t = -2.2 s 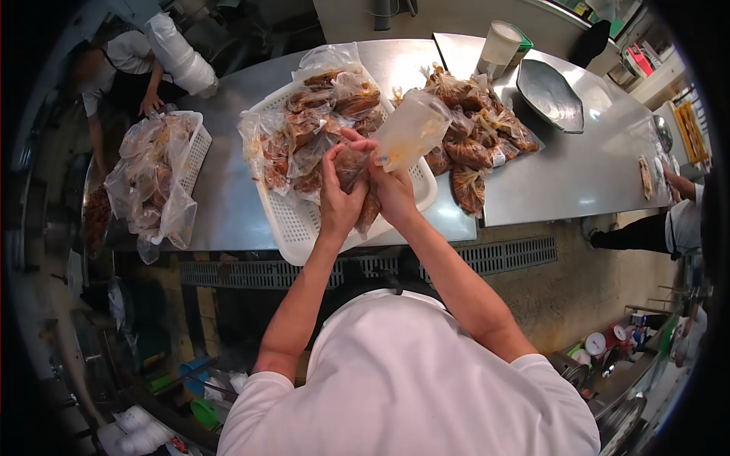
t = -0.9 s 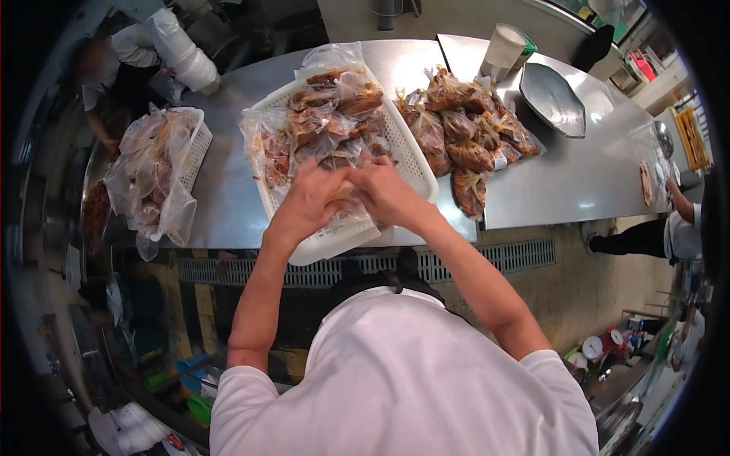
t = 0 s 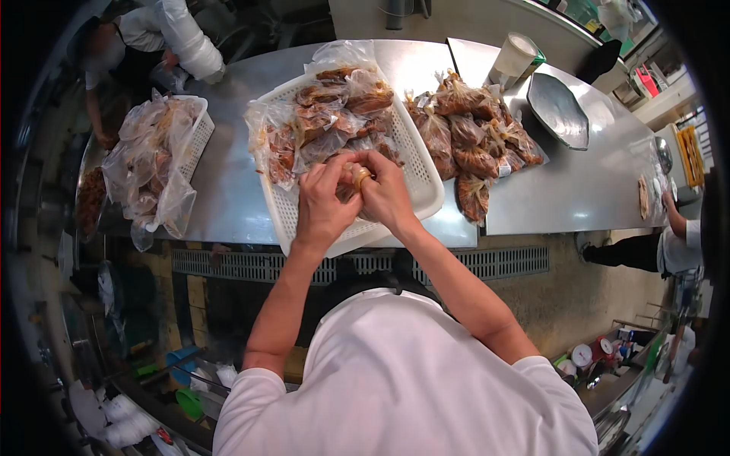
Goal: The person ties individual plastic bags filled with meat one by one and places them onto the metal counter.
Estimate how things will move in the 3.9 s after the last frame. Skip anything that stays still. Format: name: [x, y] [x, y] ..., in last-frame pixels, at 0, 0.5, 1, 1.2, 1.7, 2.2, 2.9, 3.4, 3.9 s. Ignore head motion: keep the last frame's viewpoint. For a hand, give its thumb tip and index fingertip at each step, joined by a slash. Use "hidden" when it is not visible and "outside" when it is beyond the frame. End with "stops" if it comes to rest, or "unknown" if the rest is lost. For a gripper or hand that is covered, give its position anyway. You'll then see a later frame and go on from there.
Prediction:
clear plastic bag of meat: [351, 188] [361, 195] [402, 182] [461, 119] [465, 127] stops
clear plastic bag of meat: [276, 149] [276, 149] [276, 149] [276, 149] [292, 139] [365, 186] [396, 173] [389, 174] [370, 207]
left hand: [362, 190]/[359, 160] [351, 176]/[348, 167] [411, 210]/[410, 208] [310, 124]/[304, 112] [282, 113]/[276, 112] [331, 186]/[320, 183] [424, 167]/[417, 131] [390, 185]/[384, 152] [303, 122]/[309, 140]
right hand: [357, 163]/[354, 160] [364, 187]/[360, 179] [414, 169]/[422, 165] [463, 128]/[476, 106] [368, 157]/[368, 113] [380, 151]/[383, 144] [358, 184]/[359, 169] [385, 157]/[377, 165] [359, 195]/[364, 194]

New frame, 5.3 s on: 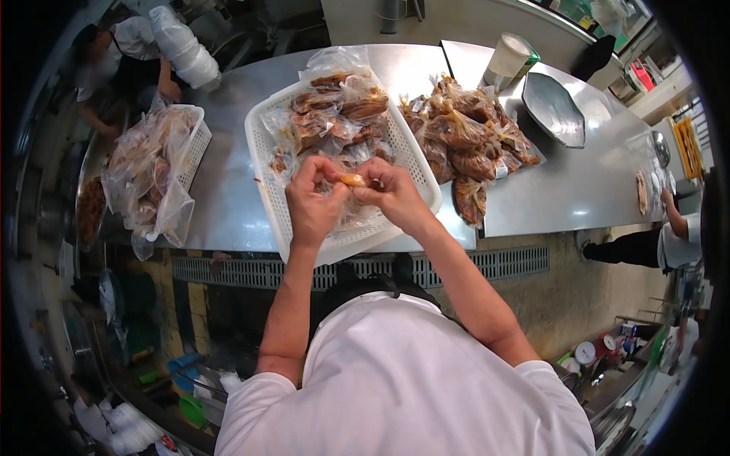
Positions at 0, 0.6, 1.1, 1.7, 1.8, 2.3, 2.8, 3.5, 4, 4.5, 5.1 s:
clear plastic bag of meat: [354, 199] [390, 181] [452, 119] stops
clear plastic bag of meat: [336, 175] [336, 175] [336, 175] [339, 178] [342, 180] [357, 201] [368, 196] [348, 174] [355, 196] [357, 193] [368, 199]
left hand: [347, 187]/[335, 170] [407, 219]/[399, 218] [314, 183]/[306, 168] [328, 208]/[332, 192] [335, 198]/[340, 187] [348, 200]/[333, 168] [364, 176]/[360, 170] [390, 214]/[411, 173] [346, 199]/[343, 199] [361, 185]/[356, 155] [355, 179]/[355, 170]
right hand: [357, 185]/[355, 181] [395, 185]/[400, 176] [429, 148]/[439, 114] [398, 146]/[403, 113] [374, 189]/[375, 153] [354, 165]/[360, 163] [366, 170]/[366, 158] [356, 177]/[350, 176] [371, 173]/[367, 167] [370, 167]/[360, 159] [369, 189]/[367, 186]

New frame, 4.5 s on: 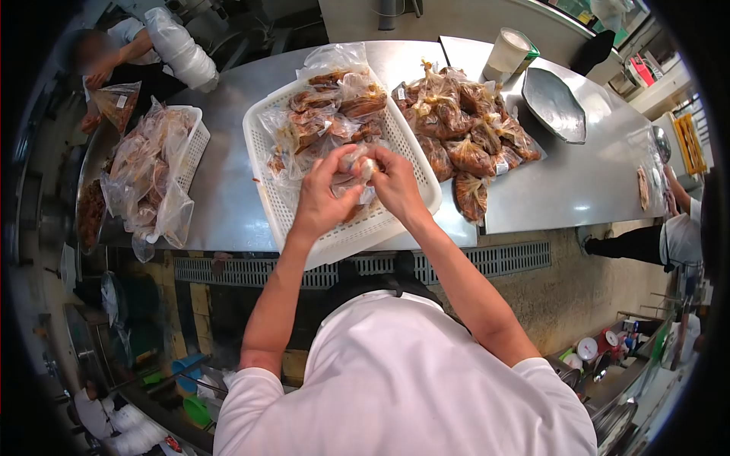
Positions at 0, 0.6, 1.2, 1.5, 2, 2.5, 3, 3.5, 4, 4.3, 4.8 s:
clear plastic bag of meat: [356, 192] [367, 198] [454, 142] [444, 118] [444, 118] [444, 118] hidden hidden hidden hidden hidden
clear plastic bag of meat: hidden hidden hidden [355, 181] [359, 206] [354, 196] [384, 187] [357, 210] [363, 207] [364, 184] [348, 206]
left hand: [360, 184]/[354, 154] [354, 178]/[354, 169] [377, 187]/[369, 183] [357, 191]/[358, 176] [323, 215]/[309, 204] [346, 173]/[322, 185] [375, 192]/[363, 163] [317, 129]/[334, 148] [354, 203]/[363, 175] [344, 185]/[353, 184] [349, 181]/[345, 151]
right hand: [369, 165]/[359, 157] [368, 188]/[366, 184] [465, 149]/[473, 144] [421, 170]/[432, 142] [391, 172]/[388, 162] [350, 209]/[373, 144] [393, 154]/[382, 156] [347, 201]/[351, 191] [352, 193]/[352, 189] [364, 164]/[362, 162] [355, 162]/[355, 157]

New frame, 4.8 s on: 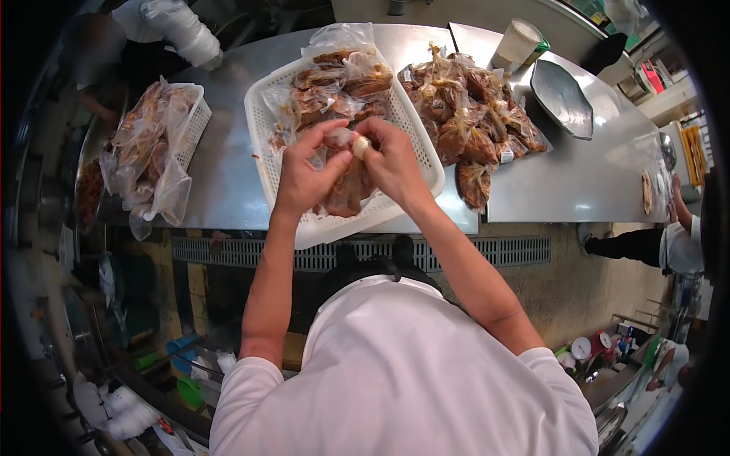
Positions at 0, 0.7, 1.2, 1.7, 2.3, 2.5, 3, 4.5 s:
clear plastic bag of meat: [348, 182] [381, 176] [437, 124] [448, 91] hidden hidden hidden hidden
clear plastic bag of meat: [313, 104] [313, 104] [313, 104] [302, 106] [325, 126] [369, 177] [360, 156] [370, 158]
left hand: [350, 157]/[347, 126] [366, 164]/[366, 151] [419, 167]/[408, 165] [278, 105]/[265, 99] [323, 77]/[317, 68] [329, 158]/[324, 146] [374, 145]/[373, 130] [372, 157]/[371, 171]
right hand: [357, 138]/[357, 133] [370, 170]/[369, 162] [446, 123]/[454, 119] [406, 130]/[422, 93] [329, 91]/[314, 42] [373, 127]/[375, 117] [357, 175]/[361, 119] [377, 149]/[377, 135]

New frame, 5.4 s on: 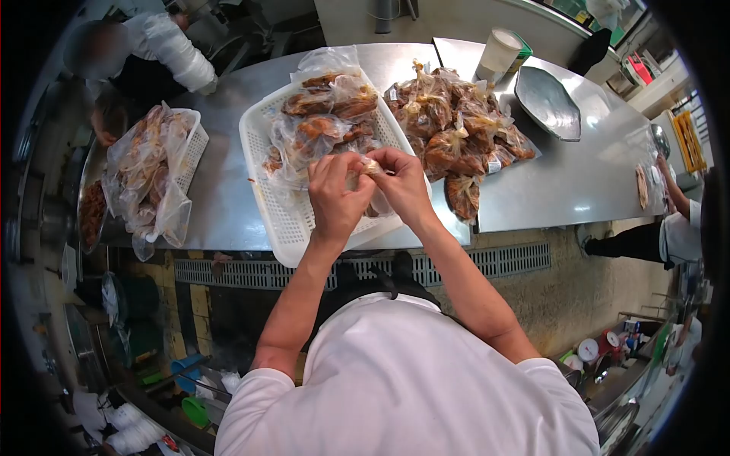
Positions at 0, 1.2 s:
clear plastic bag of meat: [370, 192] [449, 128]
left hand: [363, 174]/[359, 156] [437, 164]/[428, 161]
right hand: [367, 164]/[365, 162] [466, 121]/[467, 112]

